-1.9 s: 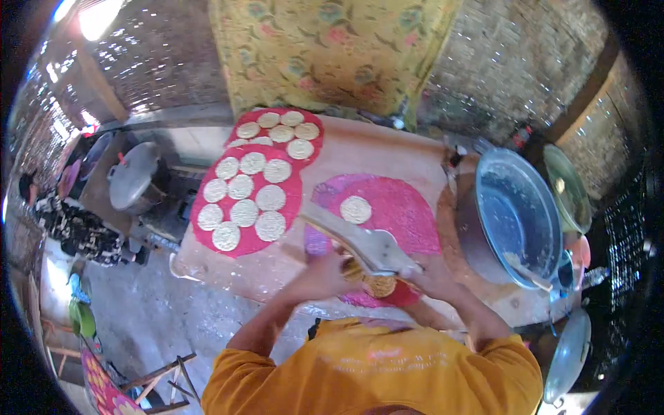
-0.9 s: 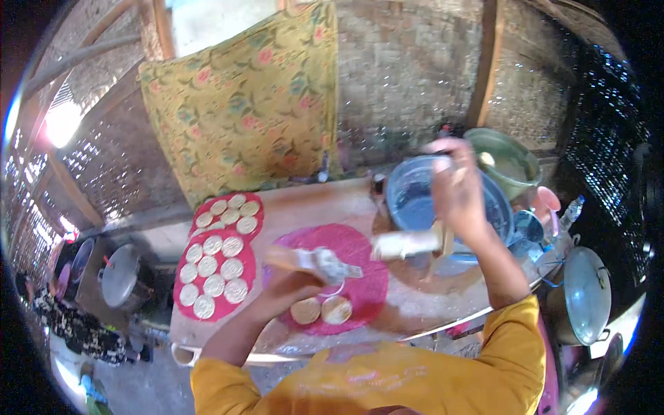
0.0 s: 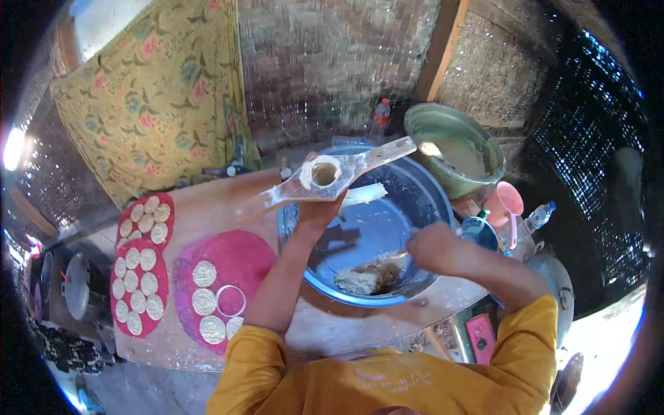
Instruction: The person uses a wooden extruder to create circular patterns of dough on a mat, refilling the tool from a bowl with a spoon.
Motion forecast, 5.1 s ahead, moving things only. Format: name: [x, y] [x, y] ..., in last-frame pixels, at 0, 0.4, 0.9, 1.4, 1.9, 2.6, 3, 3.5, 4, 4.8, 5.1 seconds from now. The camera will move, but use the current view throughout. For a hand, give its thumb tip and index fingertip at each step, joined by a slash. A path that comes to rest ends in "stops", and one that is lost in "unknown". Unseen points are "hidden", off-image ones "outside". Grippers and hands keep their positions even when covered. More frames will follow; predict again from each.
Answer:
wooden extruder body with brass barrel: [325, 174] [333, 178] [341, 181] [381, 152] [385, 188] [370, 191] [321, 160] [301, 166] [314, 144] [218, 166] [164, 237]
wooden extruder plunger: [358, 195] [359, 203] [364, 204] [278, 132] [269, 195] [267, 200] [248, 221] [228, 242] [240, 230] [268, 256] [279, 308]
long dough-covered spoon: [392, 259] [378, 266] [404, 273] [492, 213] [448, 204] [442, 212] [461, 199] [452, 185] [397, 216] [416, 272] [416, 266]
left hand: [343, 191]/[336, 170] [351, 191]/[340, 173] [356, 190]/[347, 170] [380, 146]/[382, 122] [384, 204]/[379, 174] [377, 202]/[362, 173] [354, 174]/[344, 159] [339, 181]/[334, 165] [344, 148]/[340, 134] [246, 181]/[240, 168] [176, 241]/[179, 226]
right hand: [420, 254]/[414, 252] [405, 262]/[396, 261] [432, 269]/[421, 265] [529, 244]/[506, 228] [466, 217]/[454, 191] [459, 222]/[443, 199] [484, 216]/[477, 190] [483, 219]/[484, 190] [425, 246]/[421, 221] [420, 258]/[420, 240] [320, 268]/[270, 286]

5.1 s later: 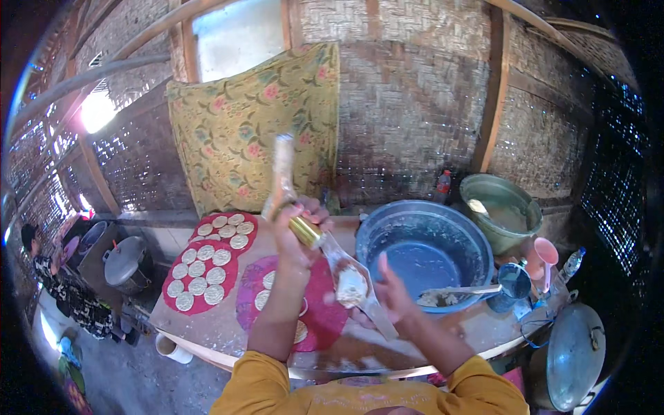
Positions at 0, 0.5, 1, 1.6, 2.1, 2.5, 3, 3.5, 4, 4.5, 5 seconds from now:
wooden extruder body with brass barrel: [290, 207] [270, 292] [263, 289] [289, 275] [288, 289] [296, 283] [291, 293] [281, 288] [175, 288] [180, 289] [309, 298]
wooden extruder plunger: [353, 282] [302, 264] [281, 269] [309, 251] [299, 271] [308, 270] [303, 281] [291, 278] [189, 289] [195, 295] [320, 287]
white ring mold: [299, 305] [299, 305] [299, 305] [299, 305] [299, 305] [299, 305] [299, 305] [299, 305] [300, 307] [326, 326] [313, 321]
left hand: [299, 212]/[305, 204] [273, 295]/[278, 286] [281, 302]/[285, 291] [247, 209]/[277, 207] [251, 246]/[265, 244] [263, 245]/[274, 244] [255, 252]/[268, 254] [240, 250]/[251, 253] [147, 253]/[171, 281] [146, 253]/[171, 273] [268, 251]/[281, 256]
right hand: [388, 260]/[346, 273] [306, 269]/[319, 244] [275, 282]/[289, 257] [340, 256]/[320, 294] [314, 275]/[319, 302] [319, 277]/[329, 297] [316, 290]/[324, 311] [306, 282]/[314, 307] [309, 299]/[314, 298] [333, 312]/[339, 313] [336, 289]/[336, 320]

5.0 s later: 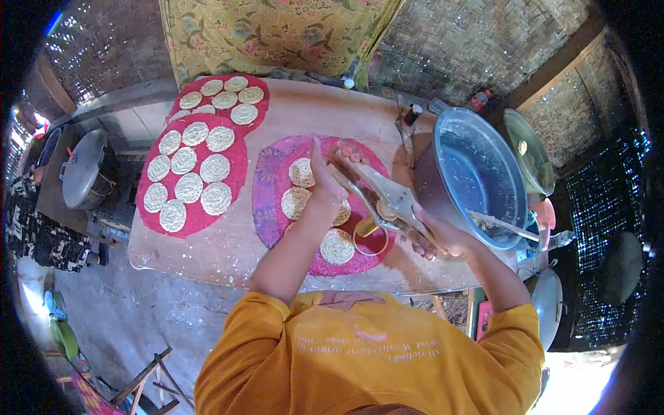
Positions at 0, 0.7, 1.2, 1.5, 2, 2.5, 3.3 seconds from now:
wooden extruder body with brass barrel: [379, 213] [382, 217] [372, 224] [377, 224] [264, 224] [205, 242] [343, 252]
wooden extruder plunger: [396, 200] [397, 207] [385, 218] [390, 218] [294, 216] [228, 243] [363, 239]
white ring mold: [370, 238] [370, 238] [370, 238] [370, 238] [371, 238] [372, 200] [365, 201]
left hand: [312, 136]/[337, 147] [329, 154]/[344, 167] [320, 160]/[332, 173] [326, 160]/[336, 175] [178, 131]/[220, 190] [147, 195]/[188, 229] [355, 267]/[350, 240]
right hand: [418, 207]/[404, 241] [415, 216]/[420, 244] [404, 229]/[407, 255] [407, 229]/[410, 246] [385, 223]/[387, 224] [386, 188]/[390, 192] [386, 274]/[385, 264]

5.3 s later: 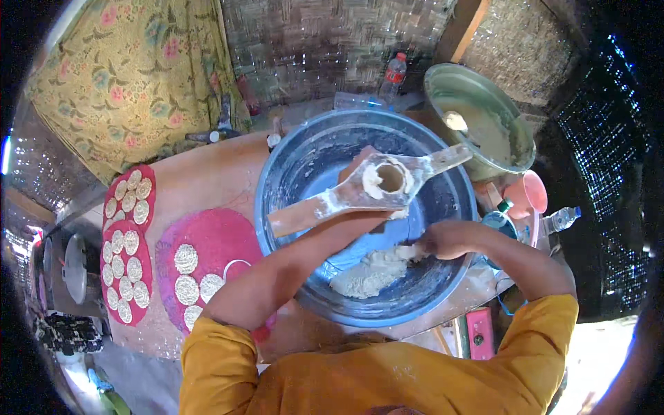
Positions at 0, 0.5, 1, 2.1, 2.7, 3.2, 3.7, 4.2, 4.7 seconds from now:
wooden extruder body with brass barrel: [386, 179] [380, 168] [401, 160] [368, 184] [367, 192] [390, 171] [209, 143] [128, 286] [202, 314]
wooden extruder plunger: [396, 214] [392, 218] [253, 110] [208, 193] [204, 205] [205, 259] [218, 235] [272, 349] [189, 354]
long dough-covered spoon: [407, 253] [384, 279] [554, 288] [496, 305] [481, 312] [441, 203] [407, 232] [430, 255] [430, 255]
left hand: [392, 197]/[390, 173] [392, 202]/[385, 173] [402, 184]/[408, 108] [356, 165]/[351, 140] [352, 180]/[352, 155] [415, 201]/[407, 136] [245, 146]/[234, 134] [135, 296]/[131, 270] [218, 322]/[207, 304]
right hand: [434, 248]/[425, 248] [403, 282]/[398, 272] [578, 291]/[560, 270] [507, 296]/[509, 275] [504, 305]/[514, 277] [451, 234]/[449, 207] [449, 245]/[439, 232] [301, 321]/[262, 312] [199, 385]/[189, 321]

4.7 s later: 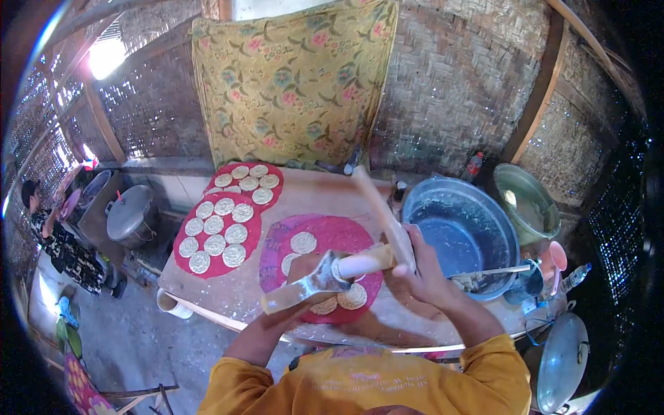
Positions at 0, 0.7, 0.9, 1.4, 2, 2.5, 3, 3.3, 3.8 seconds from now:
wooden extruder body with brass barrel: [327, 275] [329, 304] [368, 291] [454, 265] [439, 265] [412, 264] [386, 262] [380, 268] [293, 296]
wooden extruder plunger: [389, 249] [383, 307] [426, 310] [491, 305] [475, 296] [463, 293] [444, 292] [437, 298] [362, 275]
white ring mold: [351, 268] [351, 268] [351, 268] [351, 268] [351, 268] [351, 268] [306, 292] [304, 297] [303, 297]
round pink mesh mat: [327, 268] [327, 268] [326, 268] [330, 274] [323, 251] [323, 270] [312, 270] stops
left hand: [341, 283]/[335, 268] [333, 325]/[343, 307] [288, 261]/[290, 249] [288, 236]/[286, 237] [361, 282]/[363, 272] [324, 317]/[330, 314] [288, 301]/[297, 299] [284, 302]/[293, 297] [236, 236]/[293, 186]
right hand: [394, 267]/[396, 230] [369, 334]/[344, 314] [383, 331]/[357, 308] [447, 321]/[427, 285] [433, 320]/[412, 283] [418, 326]/[391, 283] [405, 330]/[372, 287] [402, 327]/[365, 290] [323, 325]/[302, 301]

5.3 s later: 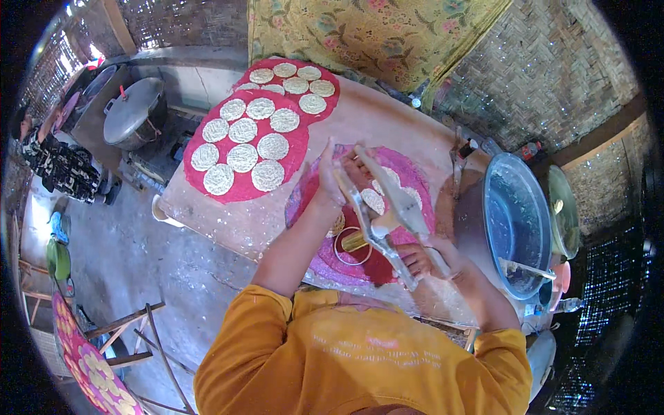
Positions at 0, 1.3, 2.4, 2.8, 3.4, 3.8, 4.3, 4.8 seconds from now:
wooden extruder body with brass barrel: [369, 230] [365, 229] [279, 263] [280, 262] [289, 250] [314, 236] [414, 215] [402, 210]
wooden extruder plunger: [405, 211] [385, 220] [313, 282] [316, 282] [322, 274] [349, 256] [435, 201] [419, 202]
white ring mold: [353, 246] [353, 246] [353, 246] [351, 246] [395, 230] stops
left hand: [330, 138]/[364, 142] [316, 151]/[339, 157] [213, 172]/[254, 231] [216, 171]/[262, 229] [226, 166]/[278, 221] [253, 128]/[315, 178] [370, 125]/[393, 140] [361, 130]/[380, 145]
right hand: [423, 236]/[395, 255] [393, 251]/[400, 264] [356, 266]/[366, 231] [350, 271]/[361, 226] [385, 247]/[413, 213] [395, 252]/[415, 217] [454, 214]/[431, 241] [431, 219]/[422, 239]

